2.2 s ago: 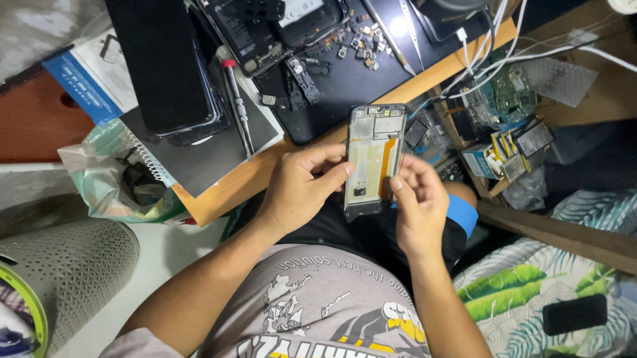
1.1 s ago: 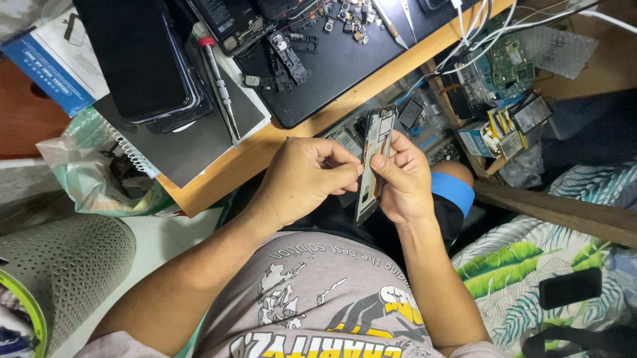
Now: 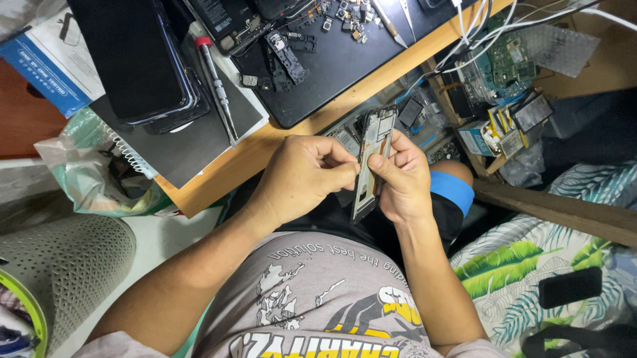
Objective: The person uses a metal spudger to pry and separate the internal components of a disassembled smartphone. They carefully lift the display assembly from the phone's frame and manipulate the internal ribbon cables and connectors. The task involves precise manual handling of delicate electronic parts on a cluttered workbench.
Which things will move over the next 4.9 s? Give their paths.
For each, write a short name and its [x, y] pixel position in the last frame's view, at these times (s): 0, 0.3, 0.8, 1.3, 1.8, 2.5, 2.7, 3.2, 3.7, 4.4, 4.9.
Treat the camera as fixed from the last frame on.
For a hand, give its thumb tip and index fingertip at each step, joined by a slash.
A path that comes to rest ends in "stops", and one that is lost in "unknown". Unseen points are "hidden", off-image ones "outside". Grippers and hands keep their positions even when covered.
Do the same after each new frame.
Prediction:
phone frame with orange ribbon cable: [373, 163] [372, 166] [370, 168] [372, 166] [366, 168] [365, 169] [366, 168] [362, 145] [334, 137] [342, 145] [382, 135]
left hand: [355, 168]/[353, 172] [355, 165]/[357, 168] [353, 160]/[356, 163] [352, 163]/[352, 166] [345, 152]/[347, 156] [344, 151]/[344, 156] [344, 151]/[344, 155] [334, 172]/[334, 146] [319, 156]/[326, 129] [327, 160]/[334, 134] [360, 153]/[361, 126]
right hand: [372, 156]/[372, 134] [373, 157]/[367, 134] [369, 160]/[366, 137] [369, 162]/[372, 137] [363, 164]/[365, 138] [360, 163]/[364, 139] [362, 163]/[364, 137] [369, 143]/[368, 127] [377, 135]/[387, 112] outside outside

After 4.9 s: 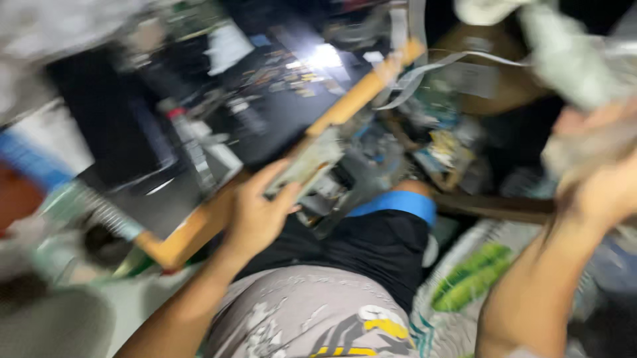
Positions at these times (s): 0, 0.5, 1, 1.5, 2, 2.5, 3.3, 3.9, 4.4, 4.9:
phone frame with orange ribbon cable: [308, 166] [298, 186] [294, 192] [297, 185] [298, 185] [297, 185] [296, 183] [297, 183] [285, 196] [285, 198]
small bottle with black cap: [589, 149] [332, 185] [327, 188] [326, 188] [327, 189] [326, 189] [320, 197] [319, 199] [319, 188] [316, 190]
left hand: [294, 186]/[289, 163] [289, 206]/[287, 182] [283, 214]/[285, 186] [280, 213]/[284, 185] [280, 216]/[285, 186] [280, 215]/[285, 185] [280, 214]/[284, 184] [279, 213]/[283, 185] [285, 213]/[282, 189] [286, 214]/[283, 190]
right hand: [600, 109]/outside [323, 194]/[340, 151] [318, 195]/[335, 159] [316, 193]/[328, 158] [317, 192]/[330, 157] [318, 194]/[329, 158] [313, 204]/[321, 168] [309, 207]/[319, 171] [312, 196]/[322, 159] [309, 198]/[318, 162]

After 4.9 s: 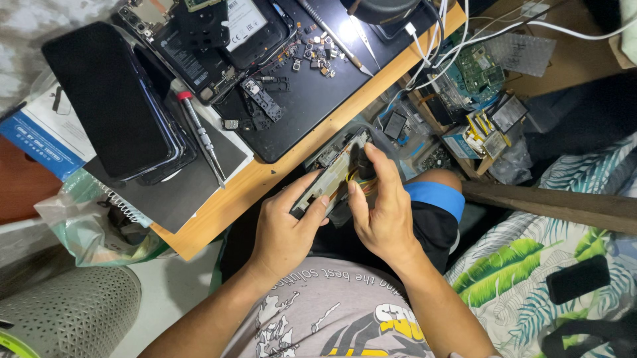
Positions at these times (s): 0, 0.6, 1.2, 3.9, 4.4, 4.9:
phone frame with orange ribbon cable: [327, 179] [328, 182] [332, 181] [300, 157] stops
left hand: [326, 196]/[327, 171] [326, 200]/[325, 174] [320, 201]/[324, 175] [291, 180]/[290, 153] [293, 181]/[294, 155] [290, 176]/[291, 152]

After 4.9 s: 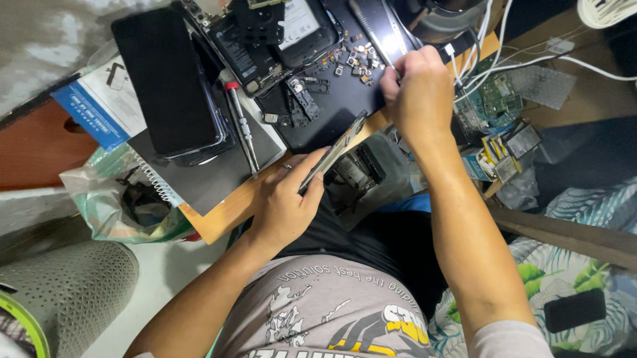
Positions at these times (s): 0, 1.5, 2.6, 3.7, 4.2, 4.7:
phone frame with orange ribbon cable: [332, 153] [343, 138] [364, 174] stops
metal spudger with blade tip: [375, 42] [427, 153] [443, 188] [436, 172] [435, 172] [440, 171]
left hand: [319, 171]/[324, 148] [331, 162]/[331, 136] [353, 190]/[356, 148] stops
right hand: [390, 68]/[400, 71] [380, 140]/[390, 131] [399, 173]/[412, 167] [400, 177]/[409, 163] stops

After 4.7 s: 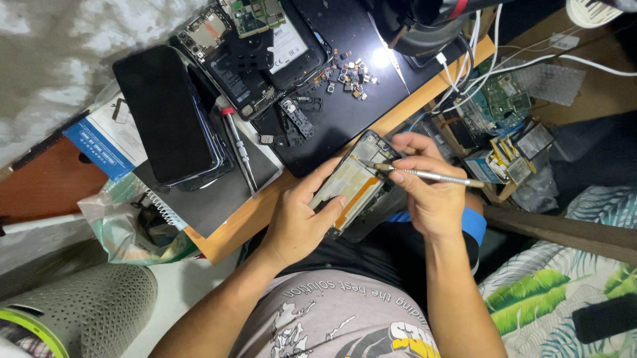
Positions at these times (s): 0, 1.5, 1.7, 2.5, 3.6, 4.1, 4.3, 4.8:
phone frame with orange ribbon cable: [353, 183] [351, 186] [346, 185] [345, 189] [346, 193] [349, 196] stops
metal spudger with blade tip: [423, 174] [427, 189] [411, 199] [420, 194] [428, 190] [437, 180] [435, 174] [434, 175]
left hand: [343, 200]/[341, 158] [338, 198]/[345, 160] [337, 194]/[343, 157] [334, 199]/[343, 162] [331, 204]/[344, 165] stops
right hand: [392, 180]/[399, 165] [390, 183]/[399, 173] [379, 183]/[390, 178] [385, 185]/[397, 178] [393, 190]/[403, 181] [400, 181]/[406, 173] [398, 179]/[407, 171] [394, 180]/[402, 172]

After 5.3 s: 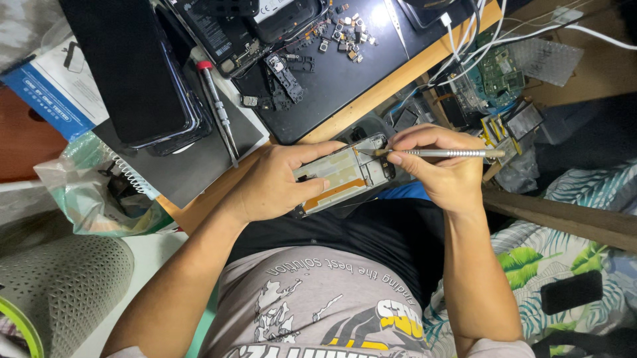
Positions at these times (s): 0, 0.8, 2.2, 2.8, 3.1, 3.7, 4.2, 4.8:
metal spudger with blade tip: [432, 153] [430, 153] [415, 212] [398, 223] [406, 218] [388, 224] [376, 220] [421, 220]
right hand: [391, 158]/[398, 149] [391, 160]/[399, 149] [379, 181]/[394, 182] [372, 181]/[385, 184] [377, 180]/[388, 182] [370, 180]/[378, 185] [360, 181]/[367, 186] [389, 186]/[408, 186]

